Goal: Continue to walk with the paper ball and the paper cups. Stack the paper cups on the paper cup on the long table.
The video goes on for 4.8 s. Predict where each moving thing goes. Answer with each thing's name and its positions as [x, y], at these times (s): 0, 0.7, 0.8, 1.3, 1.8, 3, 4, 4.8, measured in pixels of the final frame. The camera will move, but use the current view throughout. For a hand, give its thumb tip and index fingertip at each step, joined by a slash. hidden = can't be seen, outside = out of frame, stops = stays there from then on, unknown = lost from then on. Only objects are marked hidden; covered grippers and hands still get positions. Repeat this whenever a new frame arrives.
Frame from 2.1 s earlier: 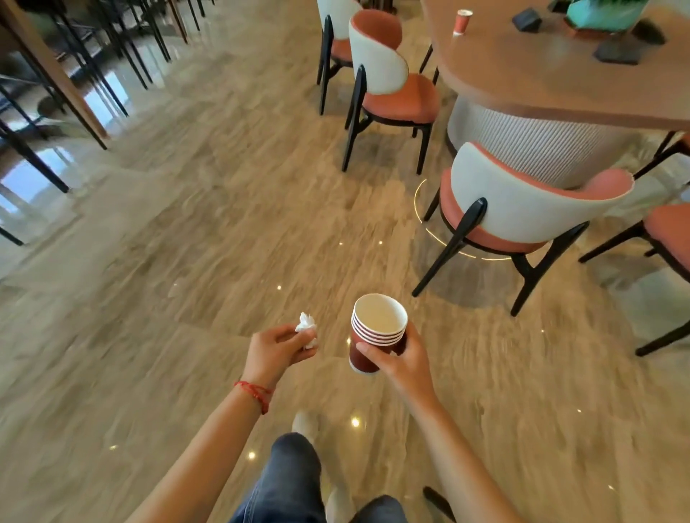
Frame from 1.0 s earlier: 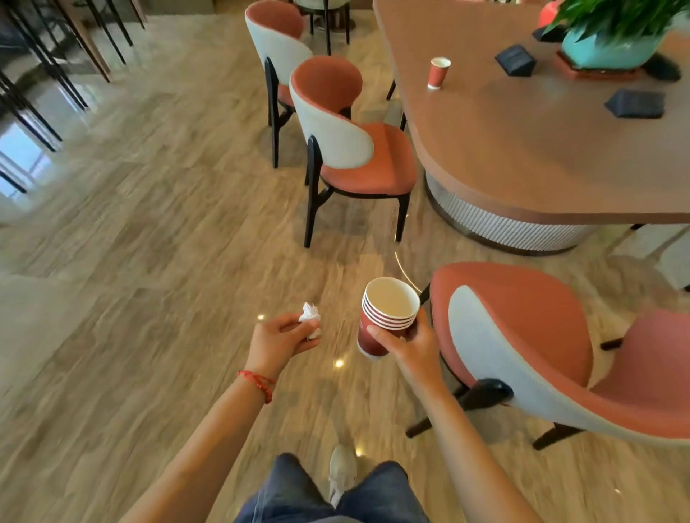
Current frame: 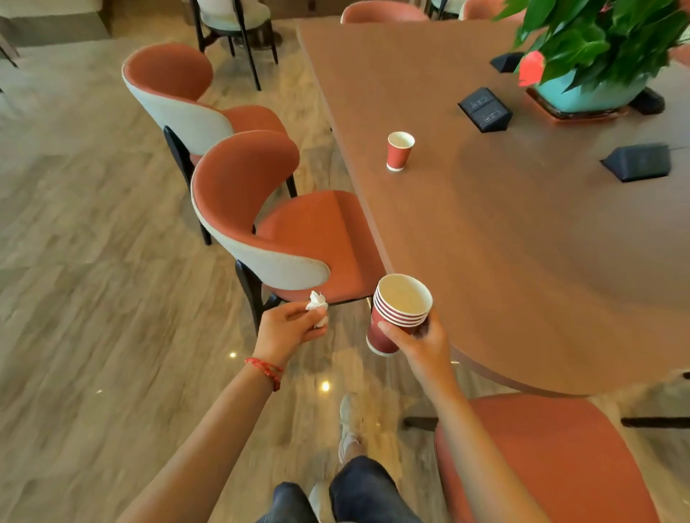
crumpled white paper ball: [317, 305] [346, 169] [348, 155] [359, 132] [358, 139] [327, 146] [111, 251] outside
stack of red paper cups: [398, 313] [403, 169] [404, 159] [411, 126] [409, 119] [384, 134] [158, 198] outside
red paper cup: [399, 151] [399, 151] [399, 151] [399, 151] [399, 151] [374, 149] [169, 219] outside
left hand: [323, 306]/[324, 309] [350, 170]/[351, 170] [352, 159]/[353, 157] [361, 133]/[362, 134] [360, 140]/[361, 141] [330, 148]/[331, 146] [116, 246]/[120, 246] outside
right hand: [381, 324]/[399, 294] [389, 170]/[405, 165] [389, 160]/[408, 153] [396, 134]/[415, 120] [395, 120]/[414, 121] [370, 140]/[386, 134] [164, 221]/[153, 196] outside

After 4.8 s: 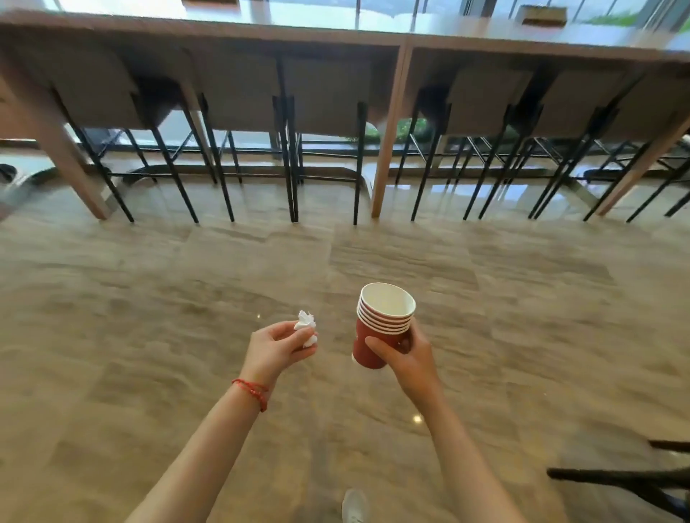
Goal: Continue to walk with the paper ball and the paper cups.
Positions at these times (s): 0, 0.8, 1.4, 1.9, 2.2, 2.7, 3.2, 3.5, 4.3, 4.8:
crumpled white paper ball: [306, 326] [209, 235] [63, 174] [4, 135] outside outside outside outside outside outside
stack of red paper cups: [383, 319] [266, 214] [115, 148] [41, 105] outside outside outside outside outside outside
red paper cup: [373, 348] [265, 233] [119, 162] [49, 115] outside outside outside outside outside outside
left hand: [312, 328]/[315, 328] [215, 235]/[217, 235] [68, 172]/[70, 174] [9, 132]/[12, 137] outside outside outside outside outside outside
right hand: [364, 343]/[380, 314] [258, 233]/[263, 212] [113, 164]/[112, 147] [43, 118]/[37, 103] outside outside outside outside outside outside

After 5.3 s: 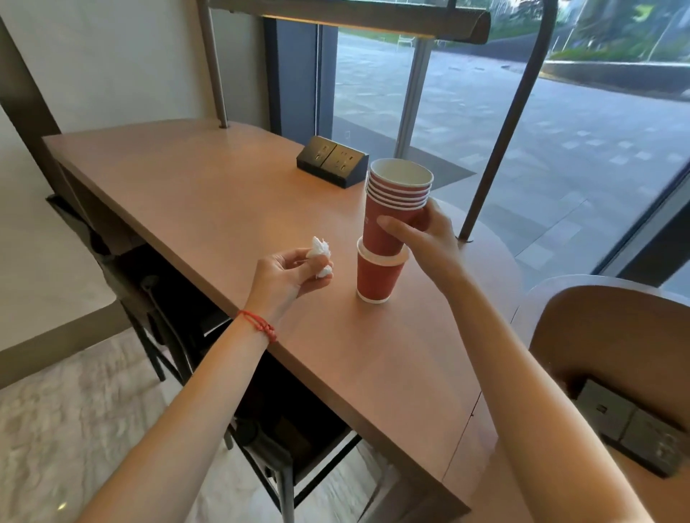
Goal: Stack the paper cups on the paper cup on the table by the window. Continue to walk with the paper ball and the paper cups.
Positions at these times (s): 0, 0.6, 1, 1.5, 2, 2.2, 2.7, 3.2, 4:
crumpled white paper ball: [320, 253] [319, 263] [352, 263] [524, 359] hidden hidden hidden hidden hidden
stack of red paper cups: [395, 207] [383, 248] [437, 255] [677, 423] hidden hidden hidden hidden hidden
red paper cup: [378, 273] [373, 277] [416, 285] [620, 455] hidden hidden hidden hidden hidden
left hand: [328, 256]/[326, 255] [326, 266]/[326, 265] [357, 266]/[359, 265] [534, 372]/[536, 365] unknown
right hand: [378, 220]/[394, 198] [366, 273]/[385, 242] [414, 279]/[436, 250] [628, 435]/[681, 396] unknown

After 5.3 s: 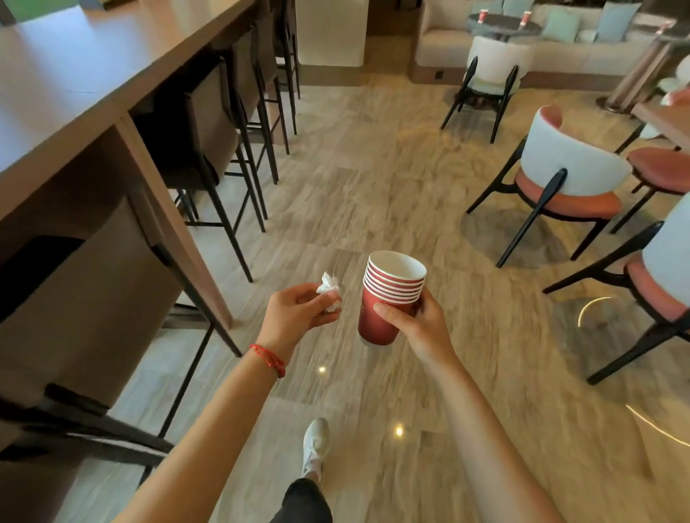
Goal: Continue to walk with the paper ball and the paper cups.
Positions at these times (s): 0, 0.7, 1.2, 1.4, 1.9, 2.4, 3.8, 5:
crumpled white paper ball: [330, 289] [338, 139] [337, 89] [331, 75] [328, 46] [337, 27] outside outside
stack of red paper cups: [391, 289] [373, 136] [366, 88] [358, 74] [350, 49] [356, 27] outside outside
red paper cup: [381, 321] [366, 153] [361, 100] [353, 86] [346, 58] [353, 35] [353, 1] outside
left hand: [336, 290]/[337, 291] [341, 140]/[343, 144] [340, 89]/[341, 92] [333, 76]/[334, 78] [330, 47]/[330, 48] [338, 27]/[339, 27] outside outside
right hand: [374, 308]/[388, 284] [364, 142]/[372, 137] [357, 93]/[364, 88] [350, 80]/[356, 74] [344, 51]/[349, 50] [350, 31]/[355, 28] outside outside

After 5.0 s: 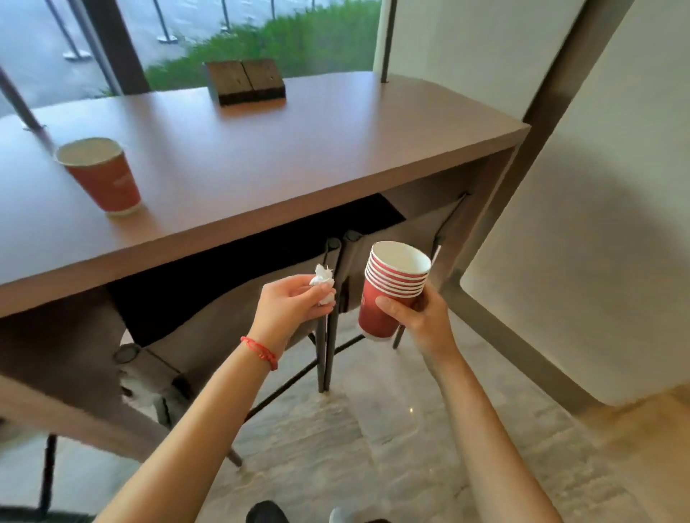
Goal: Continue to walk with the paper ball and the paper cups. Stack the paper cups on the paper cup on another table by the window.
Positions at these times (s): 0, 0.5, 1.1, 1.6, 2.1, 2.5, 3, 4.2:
crumpled white paper ball: [323, 280] [191, 271] [44, 206] [45, 214] [52, 214] [61, 213] [147, 194] [633, 364]
stack of red paper cups: [395, 280] [270, 241] [119, 130] [88, 120] [107, 160] [119, 172] [210, 164] outside
red paper cup: [382, 314] [270, 278] [122, 169] [101, 158] hidden hidden hidden hidden
red paper cup: [103, 177] [103, 177] [103, 177] [103, 177] [103, 177] [106, 197] [179, 187] [670, 434]
left hand: [330, 282]/[332, 281] [199, 268]/[202, 263] [56, 207]/[55, 205] [58, 213]/[57, 211] [64, 214]/[62, 213] [71, 213]/[70, 211] [154, 195]/[155, 193] [634, 369]/[640, 371]
right hand: [375, 304]/[388, 272] [259, 267]/[264, 233] [101, 150]/[115, 124] [77, 141]/[86, 115] [107, 189]/[112, 159] [115, 201]/[123, 171] [195, 186]/[210, 166] [669, 419]/outside

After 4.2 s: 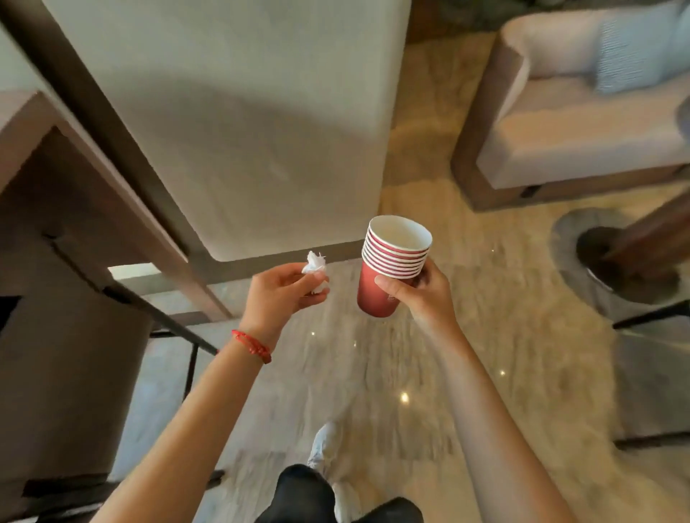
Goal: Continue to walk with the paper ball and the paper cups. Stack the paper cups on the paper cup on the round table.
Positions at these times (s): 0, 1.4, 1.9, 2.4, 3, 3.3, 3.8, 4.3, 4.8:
crumpled white paper ball: [316, 269] [676, 183] outside outside outside outside outside outside outside
stack of red paper cups: [394, 254] outside outside outside outside outside outside outside outside
red paper cup: [381, 293] outside outside outside outside outside hidden hidden hidden
left hand: [321, 271]/[324, 270] [679, 187]/[682, 189] outside outside outside outside outside outside outside
right hand: [371, 283]/[389, 256] outside outside outside outside outside outside outside outside

